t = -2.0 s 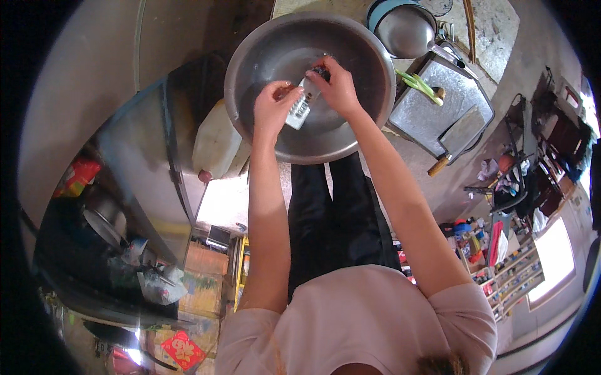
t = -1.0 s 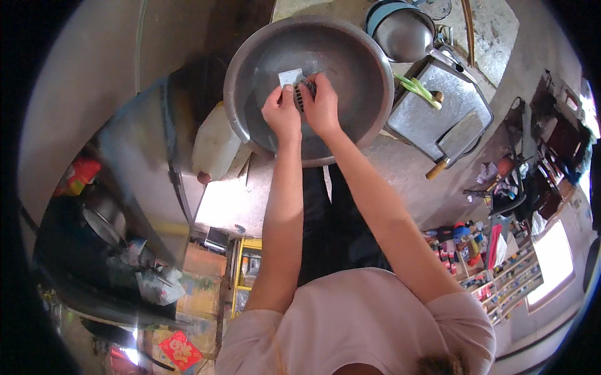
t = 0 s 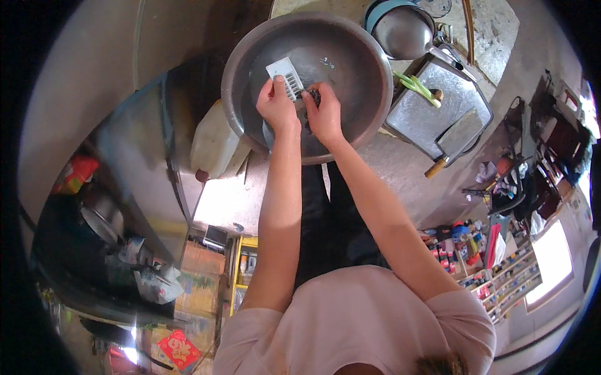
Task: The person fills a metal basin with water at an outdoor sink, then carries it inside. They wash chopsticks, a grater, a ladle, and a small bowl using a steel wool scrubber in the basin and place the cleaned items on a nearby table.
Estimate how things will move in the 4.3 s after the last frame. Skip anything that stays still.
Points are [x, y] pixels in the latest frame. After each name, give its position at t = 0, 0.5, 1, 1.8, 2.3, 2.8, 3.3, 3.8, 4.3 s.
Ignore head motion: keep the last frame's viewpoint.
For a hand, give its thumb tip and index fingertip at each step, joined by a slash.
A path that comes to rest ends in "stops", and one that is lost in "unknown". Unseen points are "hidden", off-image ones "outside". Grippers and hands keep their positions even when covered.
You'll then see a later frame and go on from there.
small flat metal grater: [287, 82] [297, 85] [285, 79] [292, 87] [289, 86] [291, 88] [292, 88] [298, 89] [306, 103]
steel wool scrubber: [313, 97] [316, 84] [338, 86] [325, 94] [324, 92] [329, 84] [325, 100] [338, 84] [318, 81]
left hand: [281, 75]/[282, 73] [287, 78]/[288, 77] [284, 78]/[272, 74] [289, 90]/[282, 82] [289, 89]/[284, 83] [289, 90]/[286, 85] [291, 89]/[288, 84] [296, 89]/[290, 84] [303, 97]/[306, 92]
right hand: [305, 91]/[313, 87] [307, 83]/[315, 79] [329, 83]/[334, 83] [318, 89]/[325, 87] [318, 87]/[325, 86] [321, 82]/[327, 82] [319, 92]/[326, 91] [329, 79]/[335, 79] [308, 82]/[312, 75]

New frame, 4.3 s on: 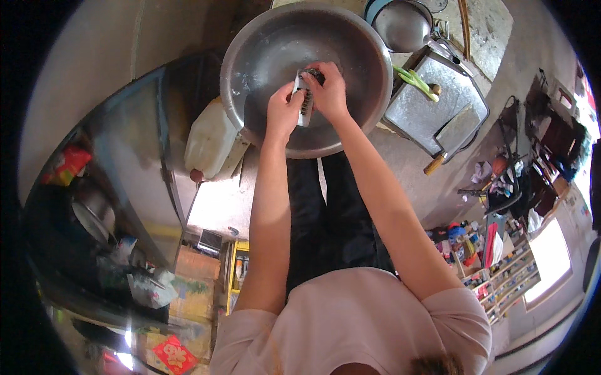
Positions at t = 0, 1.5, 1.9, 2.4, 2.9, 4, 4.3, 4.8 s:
small flat metal grater: [304, 97] [299, 90] [297, 96] [306, 98] [303, 93] [304, 90] [305, 88] [316, 81]
steel wool scrubber: [316, 76] [310, 76] [333, 78] [319, 76] [324, 76] [335, 78] stops
left hand: [301, 91]/[304, 86] [301, 92]/[303, 88] [296, 90]/[301, 87] [302, 91]/[305, 85] [301, 88]/[305, 83] [301, 99]/[301, 86] [300, 96]/[300, 84] [306, 90]/[312, 77]
right hand: [306, 76]/[310, 70] [303, 77]/[310, 71] [327, 75]/[334, 72] [308, 76]/[314, 70] [311, 74]/[317, 70] [321, 78]/[322, 70] [323, 78]/[323, 69] [344, 72]/[340, 71]

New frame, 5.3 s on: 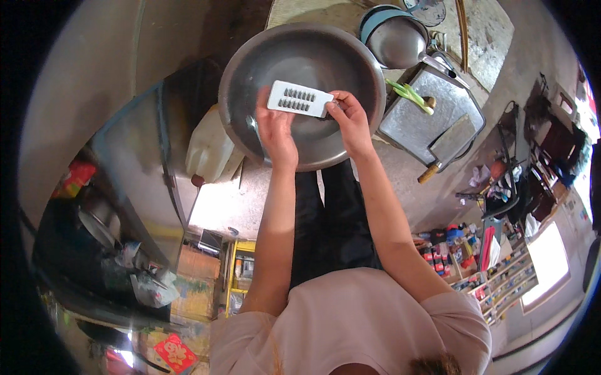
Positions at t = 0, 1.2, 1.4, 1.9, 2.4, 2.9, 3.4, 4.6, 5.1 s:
small flat metal grater: [300, 99] [300, 108] [298, 105] [307, 103] [301, 111] [306, 115] [304, 111] [308, 131] [290, 129]
steel wool scrubber: [333, 106] [321, 100] [315, 100] [336, 94] [320, 100] [322, 107] [323, 104] [327, 92] [337, 93]
left hand: [287, 108]/[265, 88] [302, 107]/[300, 99] [301, 107]/[298, 98] [308, 101]/[303, 93] [308, 108]/[306, 103] [309, 107]/[309, 100] [305, 107]/[307, 93] [305, 105]/[309, 100] [275, 112]/[286, 104]
right hand: [328, 104]/[328, 96] [309, 99]/[307, 93] [310, 100]/[308, 93] [329, 90]/[332, 85] [318, 95]/[317, 90] [311, 97]/[316, 96] [314, 93]/[317, 96] [314, 91]/[309, 84] [306, 121]/[314, 110]

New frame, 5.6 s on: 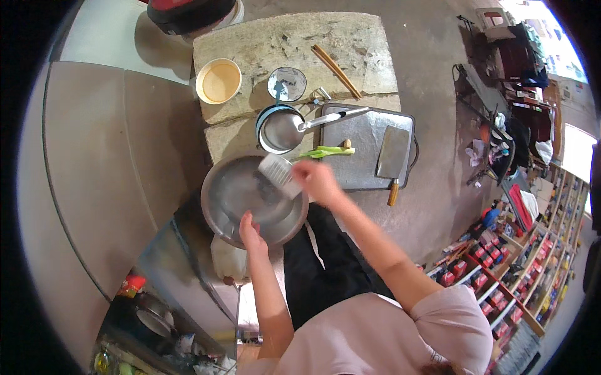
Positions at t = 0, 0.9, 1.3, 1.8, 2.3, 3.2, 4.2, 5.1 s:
small flat metal grater: [280, 175] [334, 77] stops
steel wool scrubber: [268, 192] [268, 192] [268, 192] [270, 189] [272, 187] [254, 180] [251, 177] [257, 185]
steel ladle: [300, 128] [304, 127] [309, 151] [267, 203] [258, 202] [259, 205] [258, 206] [257, 198]
left hand: [247, 214]/[247, 211] [260, 210]/[262, 206] [269, 213]/[273, 208] [272, 229]/[287, 235] [277, 228]/[283, 233] [263, 225]/[276, 230] [263, 225]/[274, 236] [264, 223]/[266, 230]
right hand: [298, 173]/[298, 171] [317, 131]/[317, 119] [326, 158]/[325, 154] [276, 203]/[274, 203] [281, 186]/[279, 175] [267, 178]/[257, 177] [251, 176]/[254, 172] [269, 187]/[266, 185]

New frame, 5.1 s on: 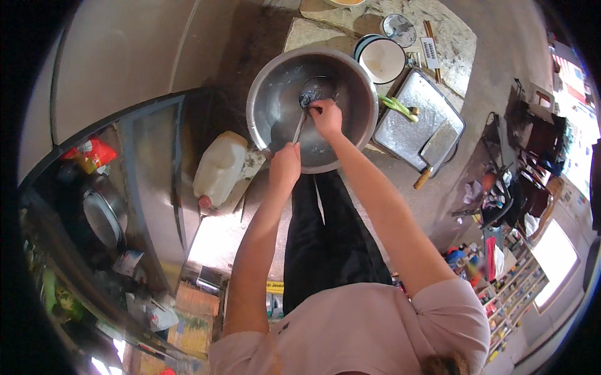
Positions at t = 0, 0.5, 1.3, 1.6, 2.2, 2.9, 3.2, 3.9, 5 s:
steel wool scrubber: [311, 100] [317, 91] [303, 92] [315, 81] [312, 106] [309, 103] [313, 95] [328, 96] [318, 101]
steel ladle: [306, 112] [303, 118] [297, 116] [304, 116] [303, 114] [298, 113] [302, 113] [290, 115] [298, 130]
left hand: [298, 143]/[293, 153] [293, 145]/[291, 162] [289, 139]/[284, 156] [292, 140]/[287, 158] [293, 136]/[285, 149] [287, 136]/[279, 151] [292, 137]/[284, 150] [274, 165]/[262, 159] [275, 175]/[268, 169]
right hand: [315, 112]/[312, 108] [316, 102]/[318, 92] [305, 100]/[303, 95] [313, 87]/[312, 82] [320, 112]/[313, 108] [324, 112]/[313, 103] [322, 103]/[316, 89] [327, 104]/[329, 92] [320, 108]/[315, 98]

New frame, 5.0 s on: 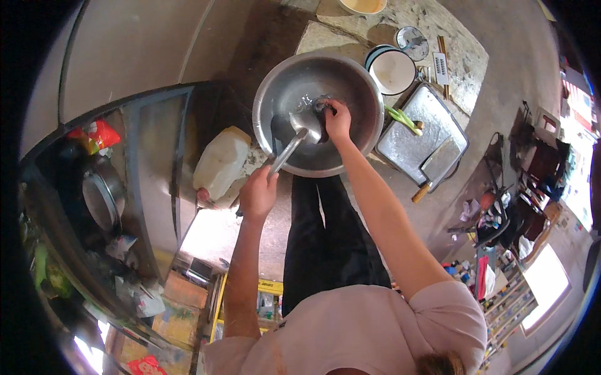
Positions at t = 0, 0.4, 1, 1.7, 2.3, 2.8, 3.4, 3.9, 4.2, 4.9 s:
steel wool scrubber: [325, 106] [311, 112] [328, 104] [319, 122] [320, 100] [319, 101] [310, 120] [312, 103] [331, 99] [333, 107]
steel ladle: [302, 133] [297, 152] [309, 136] [301, 149] [316, 145] [309, 132] [316, 120] [299, 153] [311, 135] [309, 131]
left hand: [275, 175]/[269, 168] [285, 169]/[279, 159] [277, 174]/[271, 164] [287, 169]/[283, 162] [287, 175]/[282, 167] [286, 168]/[279, 161] [291, 169]/[285, 161] [290, 169]/[282, 162] [293, 175]/[287, 169] [303, 178]/[314, 170]
right hand: [326, 113]/[322, 103] [306, 123]/[309, 109] [327, 112]/[325, 102] [303, 148]/[306, 129] [317, 105]/[322, 97] [326, 108]/[321, 95] [295, 149]/[300, 125] [298, 124]/[309, 104] [331, 98]/[331, 95] [334, 117]/[331, 110]

